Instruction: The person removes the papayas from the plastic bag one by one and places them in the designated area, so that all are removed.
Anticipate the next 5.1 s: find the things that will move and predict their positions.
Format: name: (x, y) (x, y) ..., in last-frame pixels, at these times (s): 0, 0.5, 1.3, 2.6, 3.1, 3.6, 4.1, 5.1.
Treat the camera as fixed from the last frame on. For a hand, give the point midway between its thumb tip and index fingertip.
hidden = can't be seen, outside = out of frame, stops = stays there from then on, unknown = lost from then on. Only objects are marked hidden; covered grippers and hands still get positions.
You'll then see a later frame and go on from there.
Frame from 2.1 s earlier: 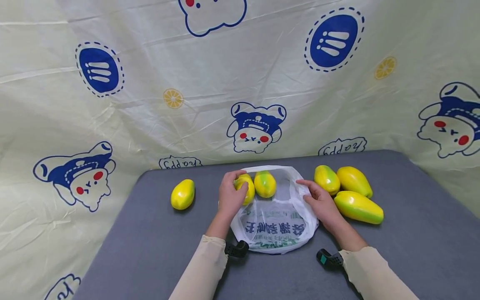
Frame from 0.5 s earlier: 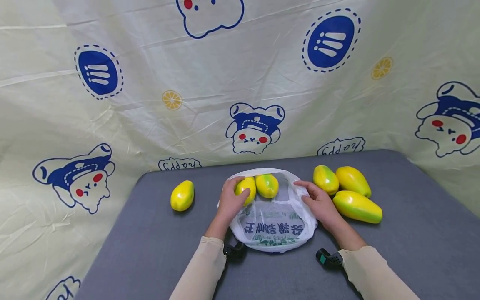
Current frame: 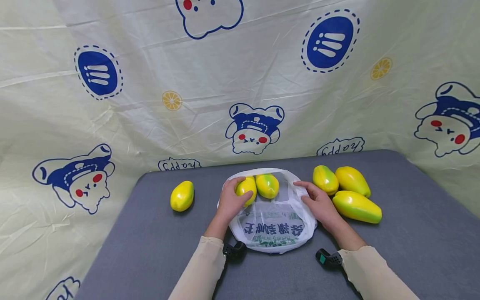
yellow papaya: (247, 191) (248, 189) (226, 176) (211, 189) (210, 191) stops
left hand: (257, 184) (259, 183) (235, 172) (221, 182) (220, 183) (218, 183) (217, 178) (232, 168)

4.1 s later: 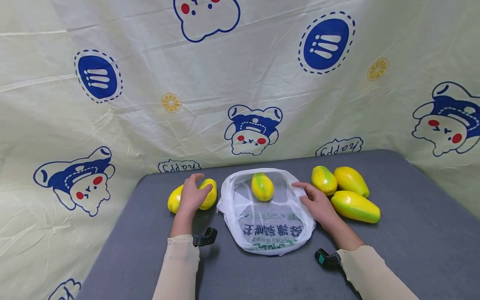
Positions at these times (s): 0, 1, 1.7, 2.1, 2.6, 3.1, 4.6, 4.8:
yellow papaya with green stripe: (263, 187) (263, 187) (263, 187) (263, 187) (263, 187) (265, 186) (247, 193) (239, 194)
left hand: (216, 179) (230, 169) (258, 181) (269, 181) (275, 179) (278, 183) (255, 190) (245, 193)

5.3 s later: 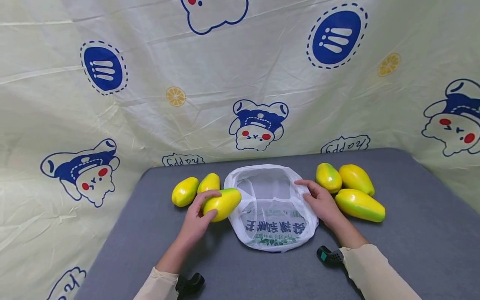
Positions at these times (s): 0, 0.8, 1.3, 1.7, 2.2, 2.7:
yellow papaya with green stripe: (222, 205) (210, 213) (206, 213) stops
left hand: (228, 202) (217, 209) (213, 209) (211, 209) (209, 209) (207, 203)

